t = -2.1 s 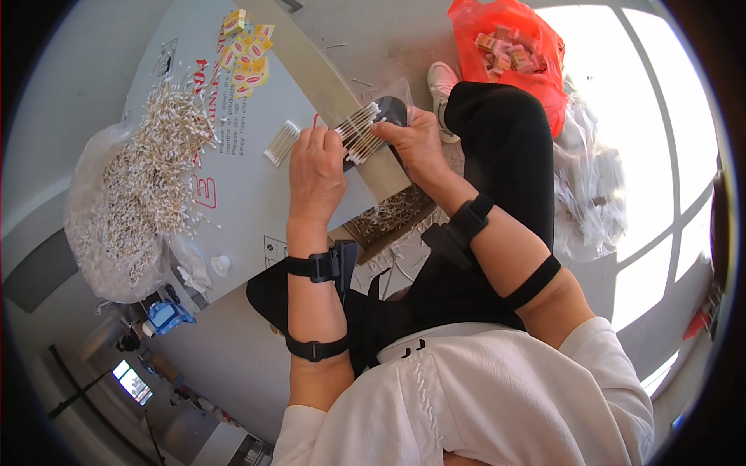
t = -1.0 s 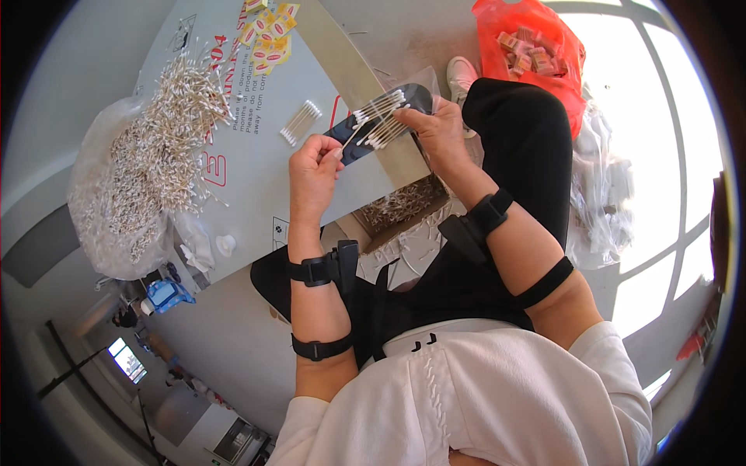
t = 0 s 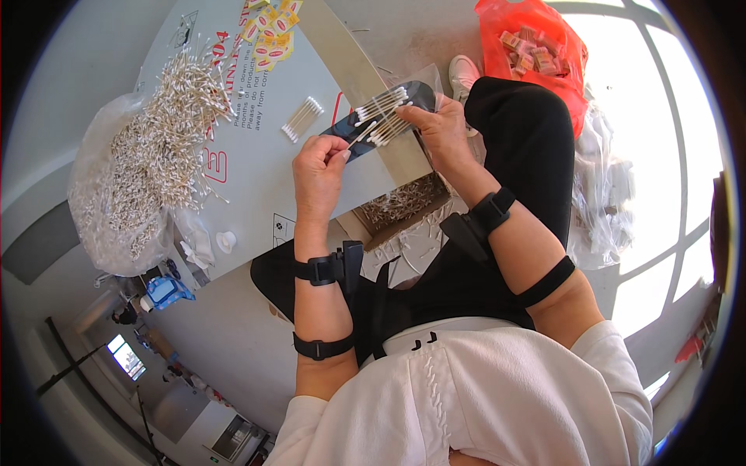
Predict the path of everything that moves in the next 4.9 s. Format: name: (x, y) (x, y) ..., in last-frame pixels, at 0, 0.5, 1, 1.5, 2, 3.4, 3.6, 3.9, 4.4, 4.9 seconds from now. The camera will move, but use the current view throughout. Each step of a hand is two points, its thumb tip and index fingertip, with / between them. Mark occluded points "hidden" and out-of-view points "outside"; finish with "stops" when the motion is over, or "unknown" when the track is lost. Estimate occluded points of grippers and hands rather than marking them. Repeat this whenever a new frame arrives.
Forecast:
bunch of cotton swabs: (385, 115) (384, 115) (384, 116) (383, 115) (384, 115) (406, 117) (410, 119) (397, 116) (403, 117) (391, 114)
single cotton swab: (360, 136) (358, 135) (333, 123) (356, 130) (371, 118) hidden hidden hidden hidden hidden
yellow label card: hidden hidden hidden hidden hidden hidden hidden hidden (290, 59) (311, 99)
left hand: (346, 153)/(344, 148) (344, 151)/(340, 146) (317, 148)/(316, 144) (333, 145)/(335, 139) (349, 132)/(353, 126) (427, 140)/(394, 88) (427, 144)/(400, 88) (311, 76)/(292, 60) (277, 59)/(264, 59) (316, 96)/(318, 101)
right hand: (397, 110)/(397, 104) (397, 110)/(397, 104) (398, 109)/(396, 104) (396, 109)/(395, 103) (396, 112)/(399, 104) (407, 94)/(405, 100) (410, 98)/(411, 105) (419, 99)/(417, 109) (420, 102)/(418, 112) (408, 99)/(409, 99)

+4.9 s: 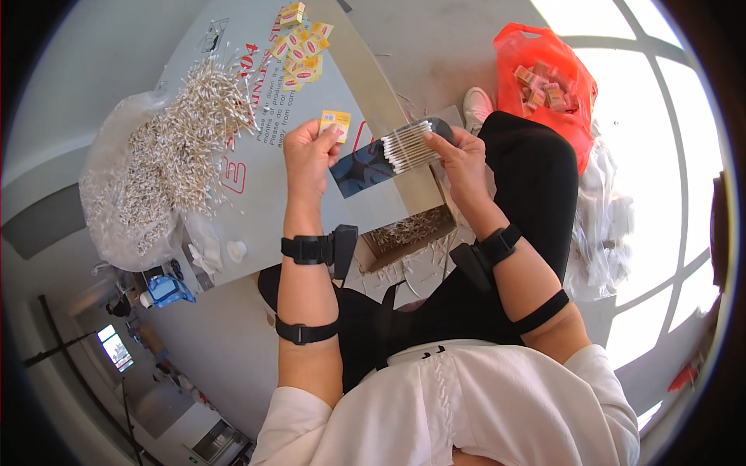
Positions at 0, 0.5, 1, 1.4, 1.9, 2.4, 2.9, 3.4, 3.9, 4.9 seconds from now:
yellow label card: (335, 125) (382, 158) (376, 154) (395, 157) (398, 147) (410, 147) stops
left hand: (339, 122)/(340, 127) (381, 159)/(379, 165) (374, 158)/(370, 167) (392, 160)/(390, 164) (384, 146)/(382, 155) (396, 141)/(383, 152) (417, 168)/(367, 132) (425, 173)/(371, 138) (312, 159)/(294, 143) (257, 128)/(258, 137)
right hand: (425, 133)/(425, 133) (422, 133)/(421, 132) (419, 135)/(419, 133) (419, 134)/(419, 132) (419, 135)/(417, 131) (418, 134)/(418, 131) (437, 120)/(429, 130) (427, 123)/(426, 136) (456, 109)/(463, 106) (354, 188)/(356, 187)

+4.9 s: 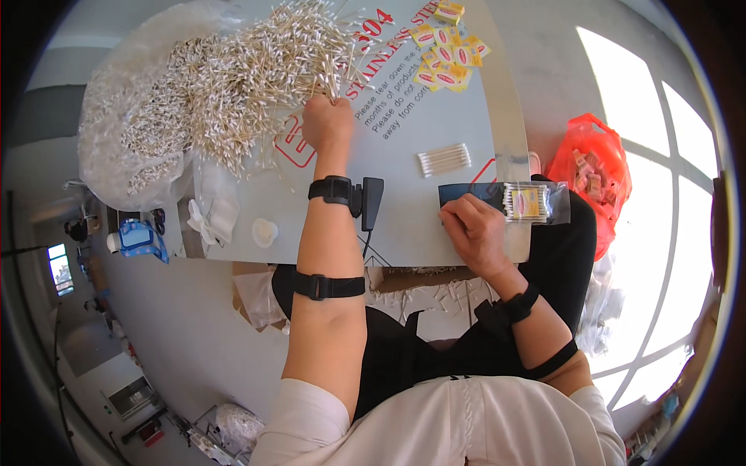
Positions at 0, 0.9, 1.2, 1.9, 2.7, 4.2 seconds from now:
small bunch of cotton swabs: (331, 84) (421, 196) (406, 189) (444, 197) stops
left hand: (339, 102)/(332, 111) (411, 208)/(401, 205) (396, 204)/(384, 205) (429, 194)/(426, 191) (429, 198)/(429, 183) (408, 142)/(408, 113)
right hand: (445, 214)/(449, 215) (452, 210)/(454, 193) (443, 220)/(443, 214) (462, 223)/(460, 223) (462, 219)/(461, 217) (474, 128)/(461, 113)

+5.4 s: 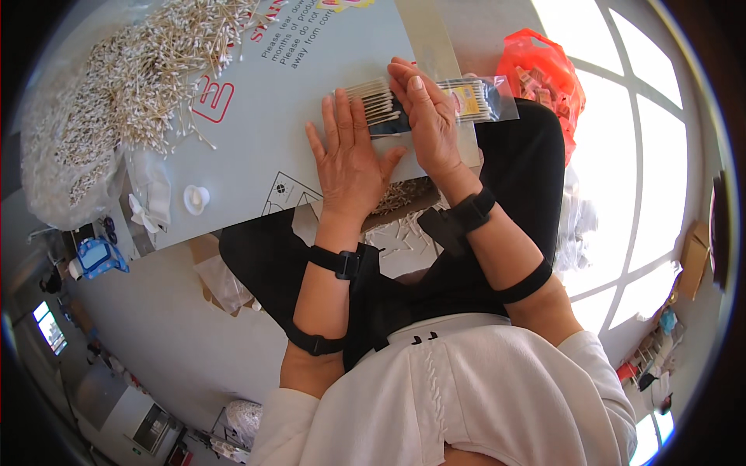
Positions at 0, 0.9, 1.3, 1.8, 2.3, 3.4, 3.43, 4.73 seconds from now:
clear plastic packet: (481, 99) (481, 99) (481, 99) (481, 99) (481, 99) (481, 99) (481, 99) (461, 100)
neat row of cotton swabs: (372, 99) (363, 100) (368, 100) (376, 99) (377, 97) (382, 104) (382, 104) (398, 109)
left hand: (399, 149)/(354, 100) (368, 120)/(333, 85) (328, 80)/(314, 61) (396, 140)/(359, 85) unknown
right hand: (414, 77)/(395, 64) (405, 89)/(400, 72) (391, 68)/(383, 48) (407, 110)/(407, 107) (401, 115)/(401, 112) (393, 91)/(392, 90) (392, 90)/(392, 89) (446, 99)/(444, 60)

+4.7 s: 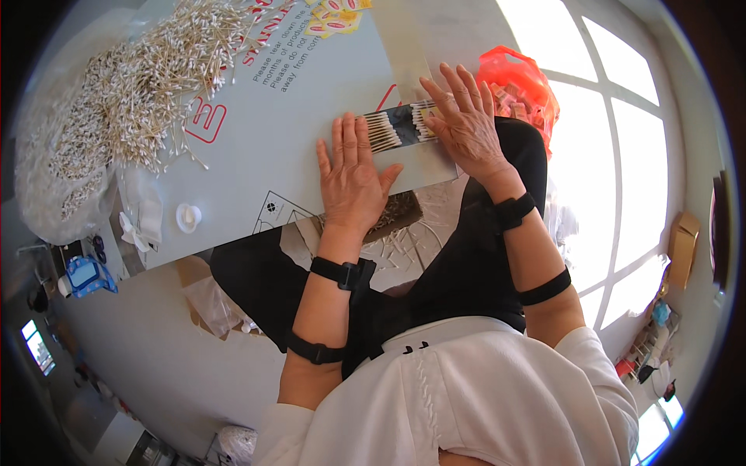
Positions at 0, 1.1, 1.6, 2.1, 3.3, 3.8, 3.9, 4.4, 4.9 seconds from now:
bunch of cotton swabs: (427, 120) (433, 119) (431, 122) (433, 122) (440, 120) stops
yellow label card: (431, 119) (449, 116) stops
neat row of cotton swabs: (380, 130) (403, 124) (421, 123) (427, 123) hidden hidden hidden hidden hidden
left hand: (394, 165)/(359, 119) (397, 120)/(366, 90) (384, 109)/(358, 83) (401, 113)/(379, 88) (459, 145)/(428, 93) (457, 143)/(426, 94) (456, 143)/(426, 94) (379, 127)/(349, 94) (240, 68)/(203, 71)
right hand: (424, 119)/(423, 82) (457, 93)/(449, 74) (446, 99)/(435, 82) (450, 98)/(437, 83) (451, 106)/(443, 116) (462, 113)/(458, 123) (461, 106)/(454, 115) (464, 99)/(470, 90) (364, 143)/(361, 140)

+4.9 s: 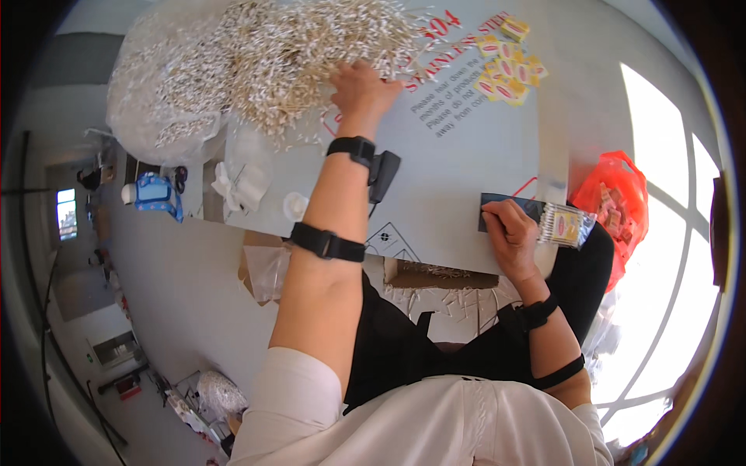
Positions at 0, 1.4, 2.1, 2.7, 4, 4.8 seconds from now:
loose handful of cotton swabs: (359, 68) (449, 134) (449, 136) (448, 136) (467, 137) (469, 154)
left hand: (399, 81)/(360, 65) (419, 192)/(408, 163) (435, 192)/(433, 186) (433, 191)/(428, 181) (468, 161)/(476, 155) (439, 210)/(435, 202)
right hand: (491, 214)/(491, 211) (480, 205)/(483, 193) (481, 216)/(485, 218) (479, 222)/(485, 215) (478, 225)/(486, 223) (503, 193)/(498, 171)

